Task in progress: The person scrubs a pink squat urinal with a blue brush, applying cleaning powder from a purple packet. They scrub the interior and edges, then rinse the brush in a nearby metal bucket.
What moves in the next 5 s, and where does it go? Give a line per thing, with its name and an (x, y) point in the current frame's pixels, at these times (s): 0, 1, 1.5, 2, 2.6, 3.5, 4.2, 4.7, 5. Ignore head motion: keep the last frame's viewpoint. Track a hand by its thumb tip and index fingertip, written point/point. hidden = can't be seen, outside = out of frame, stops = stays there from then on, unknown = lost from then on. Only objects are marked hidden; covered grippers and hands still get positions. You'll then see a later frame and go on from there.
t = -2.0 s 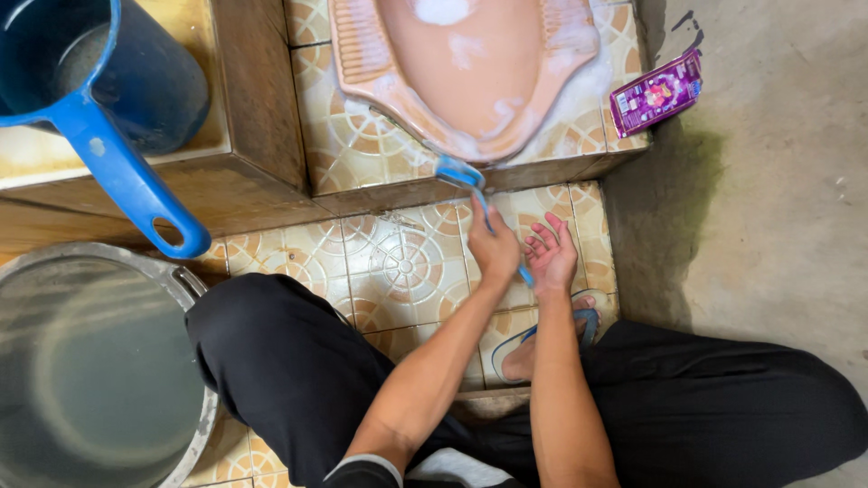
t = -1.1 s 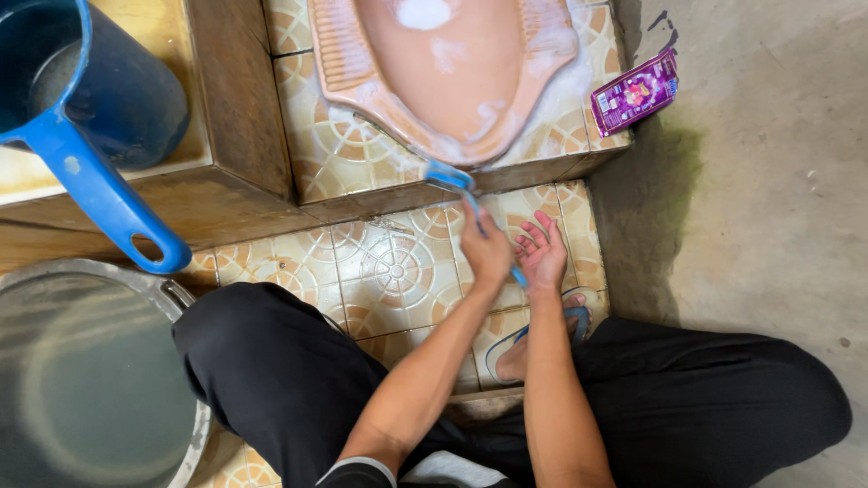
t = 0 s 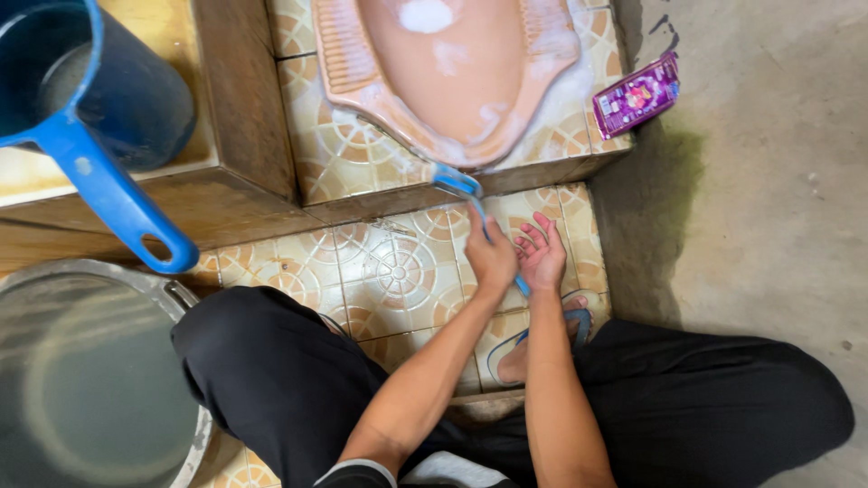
blue scrub brush: (481, 216) (457, 206) (472, 216) (449, 202) (470, 216) (432, 195) (444, 202) stops
left hand: (476, 205)/(459, 188) (467, 207)/(448, 189) (468, 206)/(451, 187) (470, 214)/(453, 194) (465, 209)/(449, 187) (453, 204)/(438, 186) (458, 212)/(442, 191) (451, 208)/(435, 185) (463, 214)/(448, 193)
right hand: (554, 226)/(535, 217) (540, 221)/(521, 215) (538, 224)/(519, 217) (538, 228)/(520, 221) (537, 227)/(519, 220) (532, 227)/(513, 222) stops

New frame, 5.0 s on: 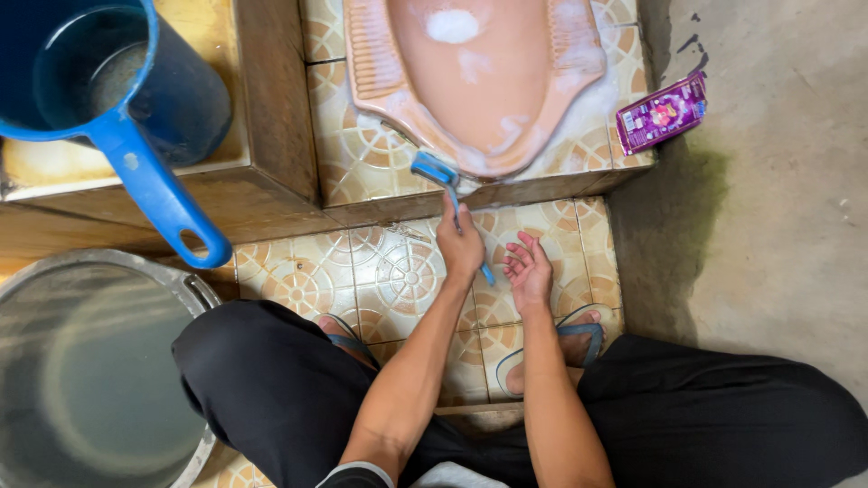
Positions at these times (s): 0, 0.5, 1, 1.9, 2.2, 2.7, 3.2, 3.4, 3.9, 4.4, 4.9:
blue scrub brush: (454, 205) (478, 223) (486, 230) (467, 219) (455, 210) (482, 230) (451, 211) (448, 217) (437, 202) (452, 215) (449, 224)
left hand: (477, 221)/(463, 200) (479, 222)/(463, 199) (487, 227)/(471, 205) (475, 222)/(465, 205) (472, 219)/(465, 206) (471, 218)/(461, 202) (456, 212)/(449, 195) (447, 215)/(440, 200) (436, 206)/(428, 189) (461, 224)/(451, 204) (437, 237)/(425, 212)
right hand: (539, 239)/(521, 234) (540, 240)/(523, 233) (536, 243)/(518, 235) (535, 243)/(518, 237) (531, 242)/(515, 236) (531, 240)/(514, 233) (526, 241)/(509, 235) (524, 241)/(508, 236) (524, 241)/(507, 236) (509, 237)/(493, 231) (446, 231)/(439, 230)

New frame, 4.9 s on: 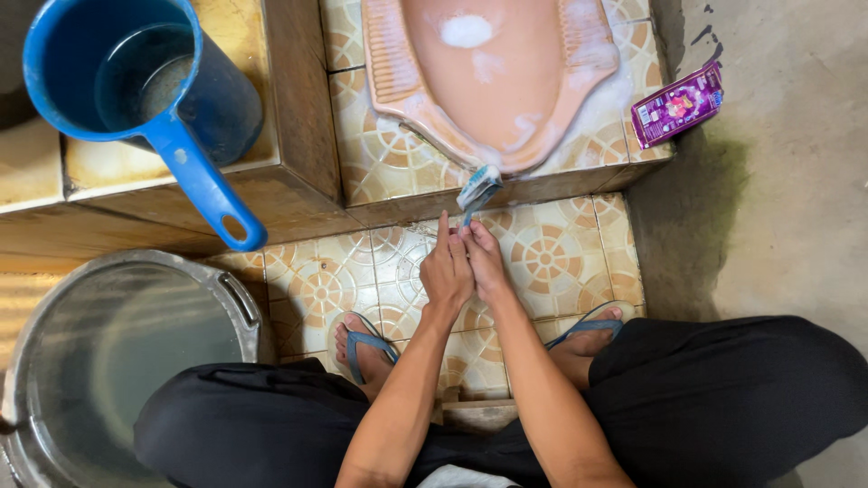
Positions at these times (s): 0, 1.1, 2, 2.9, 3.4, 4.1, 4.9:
blue scrub brush: (467, 221) (464, 213) (462, 214) (482, 214) (498, 207) stops
left hand: (455, 233)/(443, 209) (385, 202)/(399, 199) (391, 194)/(407, 193) (400, 195)/(414, 193) stops
right hand: (464, 229)/(456, 227) (474, 199)/(462, 207) (465, 204)/(463, 211) (484, 201)/(482, 206) (488, 204)/(486, 206) (492, 200)/(487, 209) (481, 206)/(479, 211)

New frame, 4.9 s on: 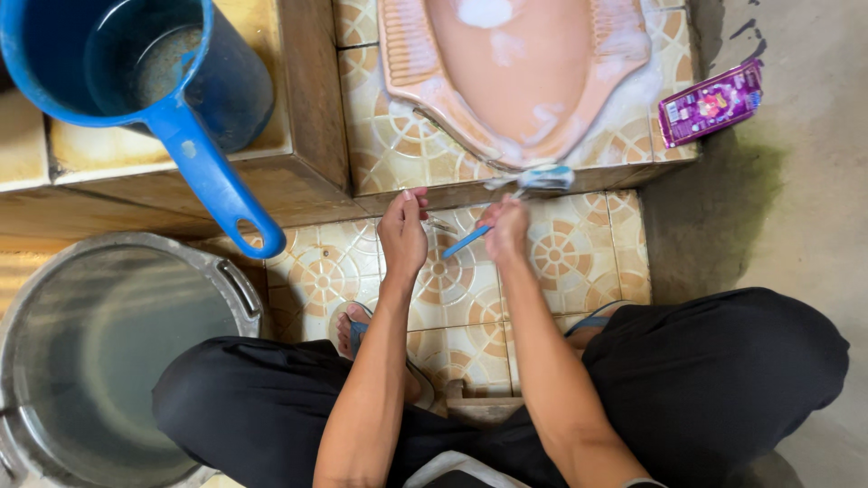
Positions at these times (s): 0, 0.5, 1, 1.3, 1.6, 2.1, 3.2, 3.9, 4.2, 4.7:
blue scrub brush: (506, 207) (495, 213) (480, 217) (492, 216) (512, 214) (492, 223) (524, 226) (527, 214) (528, 216) (509, 208)
left hand: (410, 194)/(424, 191) (420, 194)/(426, 189) (420, 195)/(426, 191) (416, 196)/(426, 191) (417, 198)/(427, 192) (415, 198)/(426, 193) (443, 195)/(453, 193) (426, 200)/(437, 198) stops
right hand: (494, 203)/(492, 209) (497, 201)/(499, 208) (486, 204)/(483, 212) (501, 209)/(500, 210) (510, 206)/(499, 215) (495, 222)/(492, 220) (526, 227)/(513, 228) (530, 212)/(524, 211) (529, 214)/(524, 210) (516, 212)/(511, 207)

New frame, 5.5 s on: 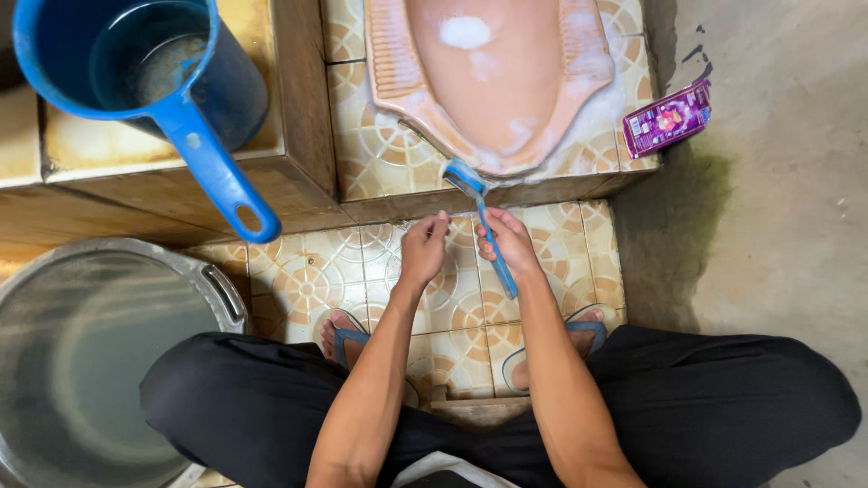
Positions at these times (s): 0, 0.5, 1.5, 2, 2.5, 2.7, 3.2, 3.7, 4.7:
blue scrub brush: (483, 220) (485, 172) (556, 123) (516, 138) (523, 149) (512, 137) (521, 153) (528, 149) (511, 141)
left hand: (445, 214)/(451, 220) (479, 164)/(489, 188) (497, 145)/(481, 145) (444, 125)/(439, 122) (430, 111)/(427, 103) (428, 108)/(424, 101) (427, 104)/(423, 101) (431, 99)/(427, 96) (412, 97)/(406, 96)
right hand: (487, 208)/(482, 206) (487, 181)/(481, 165) (576, 144)/(567, 125) (532, 144)/(523, 139) (543, 152)/(533, 153) (523, 140)/(515, 140) (538, 155)/(532, 159) (546, 152)/(537, 156) (528, 145)/(526, 148)

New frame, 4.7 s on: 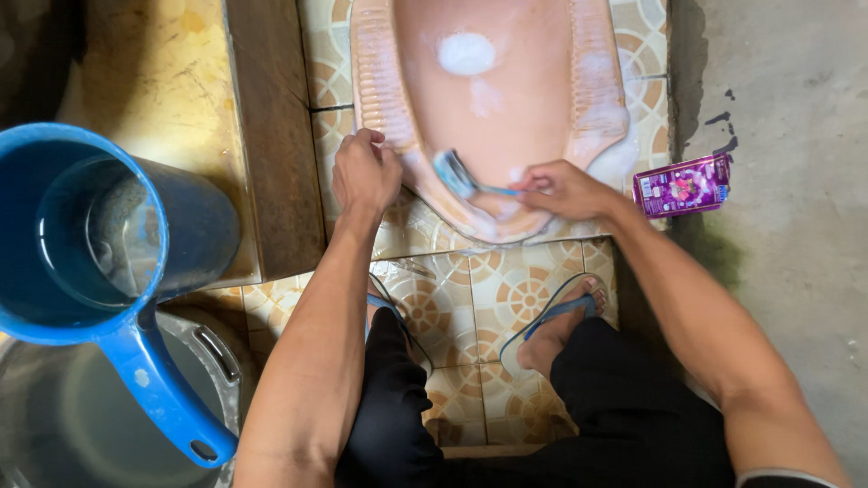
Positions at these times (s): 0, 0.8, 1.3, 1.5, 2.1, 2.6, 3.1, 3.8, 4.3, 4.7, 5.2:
blue scrub brush: (503, 191) (535, 218) (518, 204) (500, 198) (545, 211) (528, 203) (490, 189) (533, 213) (509, 201) (532, 211) (531, 180)
left hand: (388, 152)/(382, 145) (393, 149)/(388, 139) (407, 137)/(402, 127) (402, 140)/(397, 131) (400, 138)/(394, 131) (400, 140)/(395, 131) (402, 141)/(397, 133) (400, 143)/(395, 136) (398, 140)/(391, 134) (410, 141)/(404, 134) (501, 180)/(478, 203)
right hand: (521, 200)/(519, 198) (558, 221)/(550, 222) (526, 206)/(524, 208) (501, 203)/(499, 201) (558, 212)/(552, 213) (536, 210)/(535, 211) (495, 192)/(492, 188) (548, 217)/(542, 219) (525, 208)/(520, 209) (541, 217)/(539, 212) (535, 198)/(534, 170)

